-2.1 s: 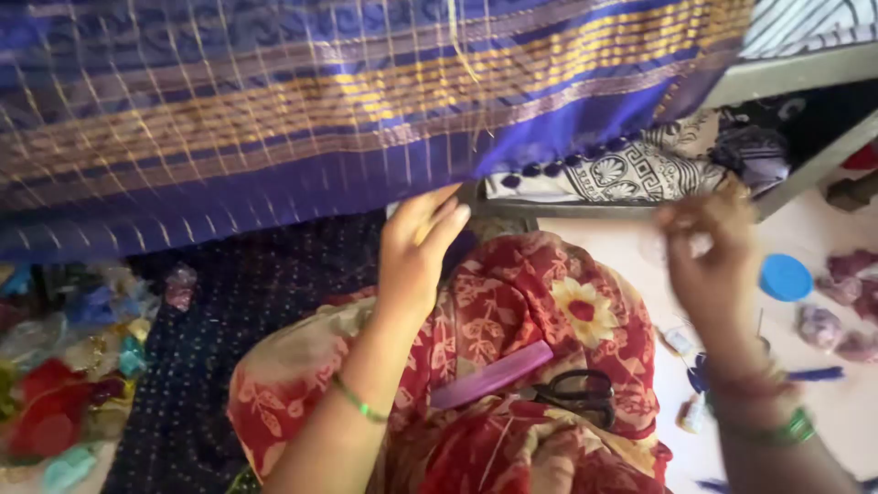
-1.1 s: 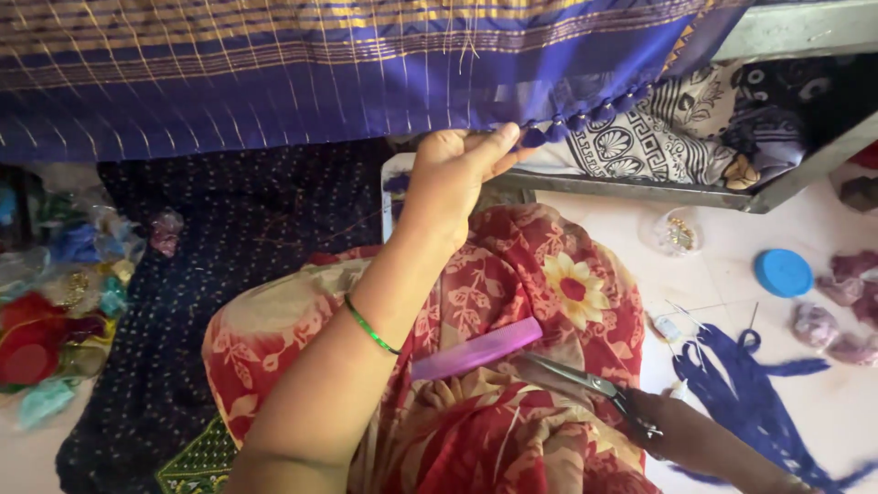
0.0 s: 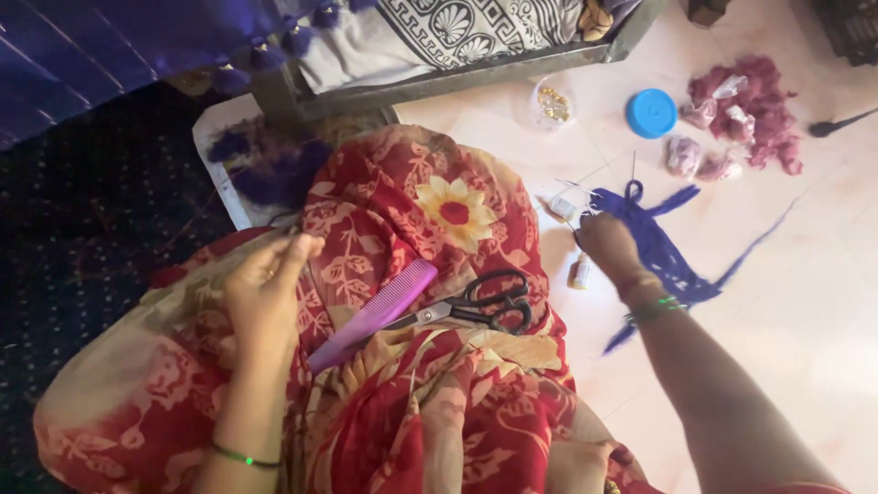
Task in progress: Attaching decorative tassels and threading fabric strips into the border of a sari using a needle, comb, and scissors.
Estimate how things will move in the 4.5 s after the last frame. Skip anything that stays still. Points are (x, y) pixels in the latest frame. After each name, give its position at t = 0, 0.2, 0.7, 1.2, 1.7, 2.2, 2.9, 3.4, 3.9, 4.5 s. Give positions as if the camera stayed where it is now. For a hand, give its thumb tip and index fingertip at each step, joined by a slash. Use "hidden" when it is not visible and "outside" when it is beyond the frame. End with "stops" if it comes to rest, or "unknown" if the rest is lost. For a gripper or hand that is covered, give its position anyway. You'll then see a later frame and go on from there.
blue thread bundle on a needle: hidden hidden hidden (636, 226) (500, 261) (355, 170) (312, 199) (493, 130) (458, 198) (362, 252)
left hand: (302, 241)/(307, 238) (307, 259)/(315, 259) (341, 250)/(355, 252) (287, 285)/(295, 275) (588, 192)/(582, 163) (371, 55)/(383, 36) (333, 121)/(316, 52) (338, 294)/(340, 309) (305, 254)/(319, 264) (368, 223)/(363, 203)
right hand: (582, 229)/(584, 231) (564, 230)/(561, 223) (553, 241)/(545, 227) (721, 209)/(713, 190) (602, 190)/(595, 158) (454, 11)/(435, 12) (336, 3)/(326, 13) unknown

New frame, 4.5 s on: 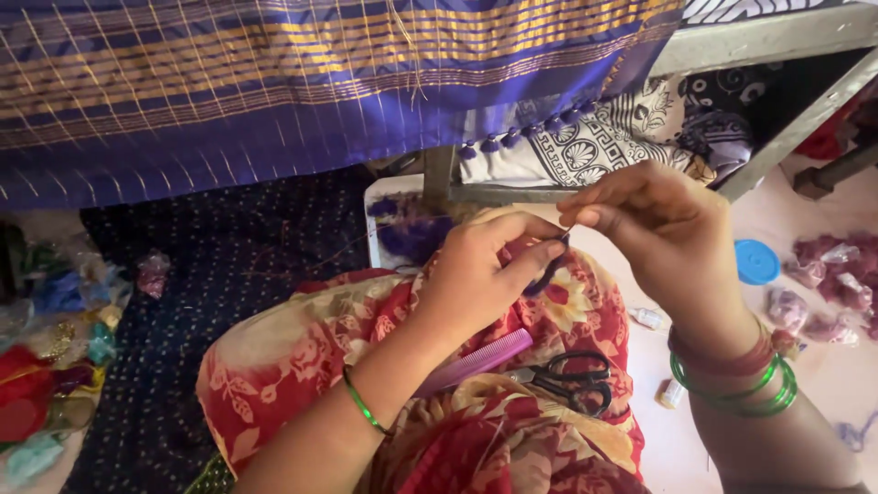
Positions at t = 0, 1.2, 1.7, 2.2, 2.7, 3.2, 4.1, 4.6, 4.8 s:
pink plastic comb: (475, 362) (475, 362) (475, 362) (475, 362) (590, 353) (601, 297) (630, 273) (606, 277) (623, 274)
blue thread bundle on a needle: (545, 272) (675, 219) (673, 232) (470, 300) (774, 206) (592, 293) (552, 307) stops
left hand: (558, 251)/(554, 236) (512, 324)/(508, 333) (466, 307)/(461, 290) (429, 250)/(438, 247) (808, 173)/(813, 174) (546, 316)/(551, 303) (475, 334)/(470, 337) (495, 350)/(490, 350) (489, 346)/(482, 347)

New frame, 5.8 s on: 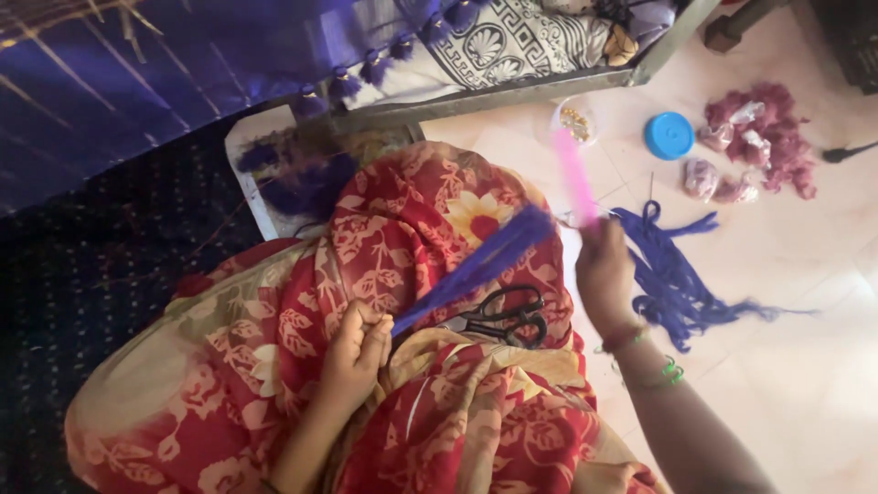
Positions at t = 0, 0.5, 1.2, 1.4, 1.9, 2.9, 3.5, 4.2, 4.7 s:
pink plastic comb: (578, 182) (578, 178) (507, 213) (494, 220) (480, 233) (499, 211) (565, 163) (554, 168) (526, 178)
blue thread bundle on a needle: (473, 270) (466, 265) (454, 272) stops
left hand: (387, 324)/(379, 329) (377, 324)/(374, 326) (370, 326)/(366, 330) (367, 326)/(363, 329) (364, 326)/(358, 331) (368, 332)/(363, 335) stops
right hand: (588, 233)/(592, 230) (582, 227)/(590, 226) (557, 239)/(556, 231) (538, 249)/(539, 237) (538, 261)/(530, 239) (541, 242)/(548, 228) (575, 208)/(580, 205) (573, 216)/(574, 205) (555, 226)/(557, 208)

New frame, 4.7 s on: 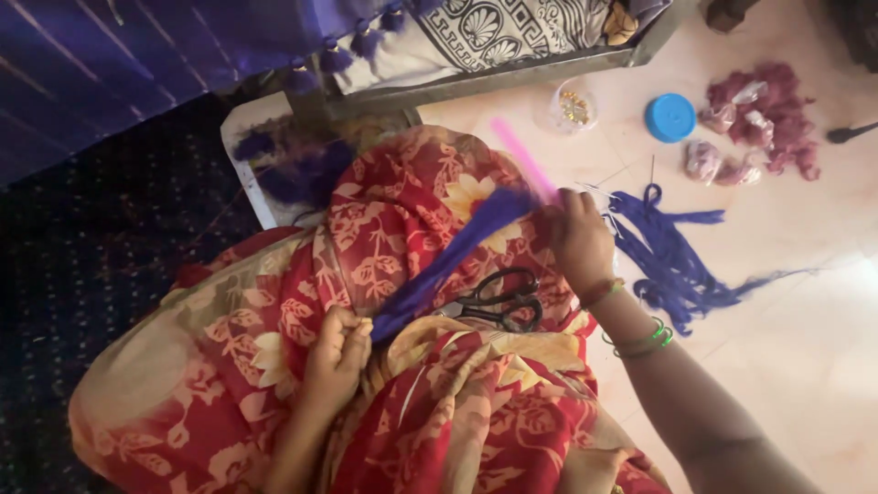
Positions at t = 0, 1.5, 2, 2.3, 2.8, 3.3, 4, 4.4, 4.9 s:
pink plastic comb: (528, 165) (569, 155) (478, 238) (517, 181) (519, 177) (538, 162) (553, 157) (547, 161) (583, 163)
left hand: (366, 326)/(360, 332) (362, 326)/(360, 326) (370, 329)/(363, 333) (371, 330)/(365, 333) (363, 330)/(357, 336) (360, 332)/(355, 336) (355, 333)/(351, 336) (364, 336)/(358, 340) (379, 340)/(378, 337)
right hand: (557, 214)/(560, 196) (583, 197)/(587, 198) (543, 256)/(529, 235) (557, 229)/(556, 222) (554, 221)/(556, 208) (562, 210)/(567, 199) (570, 208)/(573, 203) (564, 225)/(564, 222) (588, 211)/(595, 207)

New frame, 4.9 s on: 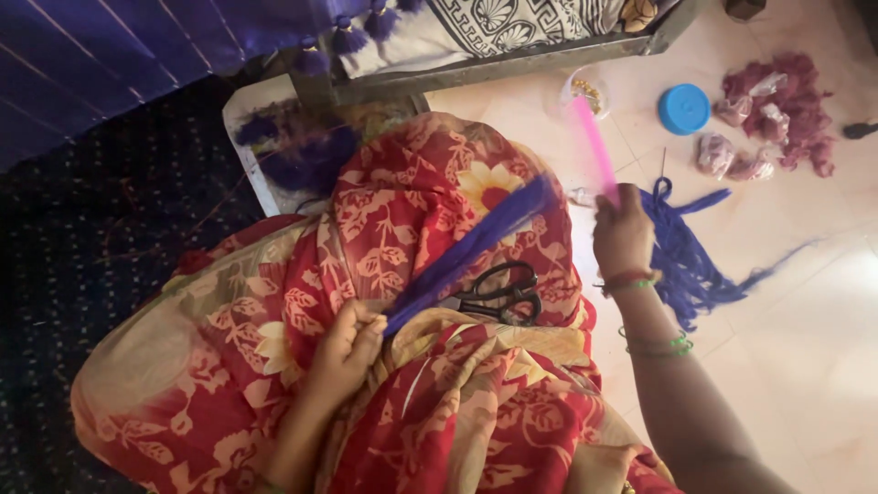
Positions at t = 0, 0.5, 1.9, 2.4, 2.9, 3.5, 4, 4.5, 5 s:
pink plastic comb: (597, 154) (503, 229) hidden hidden hidden hidden hidden hidden hidden
blue thread bundle on a needle: (466, 250) (458, 259) (209, 201) (301, 34) (439, 55) (253, 287) (345, 266) (342, 279) (358, 289)
left hand: (383, 326)/(383, 323) (376, 330)/(370, 333) (218, 3)/outside (310, 206)/(325, 233) (296, 279)/(317, 230) (319, 261)/(301, 234) (315, 270)/(307, 258) (340, 258)/(342, 234) (334, 277)/(335, 273)
right hand: (599, 203)/(606, 199) (572, 242)/(575, 240) unknown

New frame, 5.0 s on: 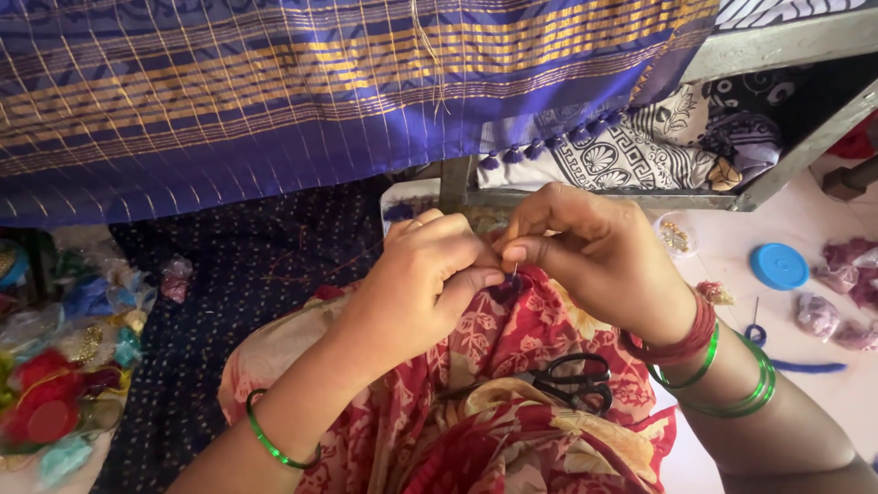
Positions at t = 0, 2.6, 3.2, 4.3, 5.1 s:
blue thread bundle on a needle: (502, 288) hidden (491, 260) hidden hidden
blue sari with gold border and tassels: (343, 96) (343, 96) (343, 96) (370, 103) (364, 111)
left hand: (490, 276)/(491, 273) (465, 296)/(468, 289) (471, 183)/(476, 182) (491, 223)/(515, 250) (506, 227)/(505, 263)

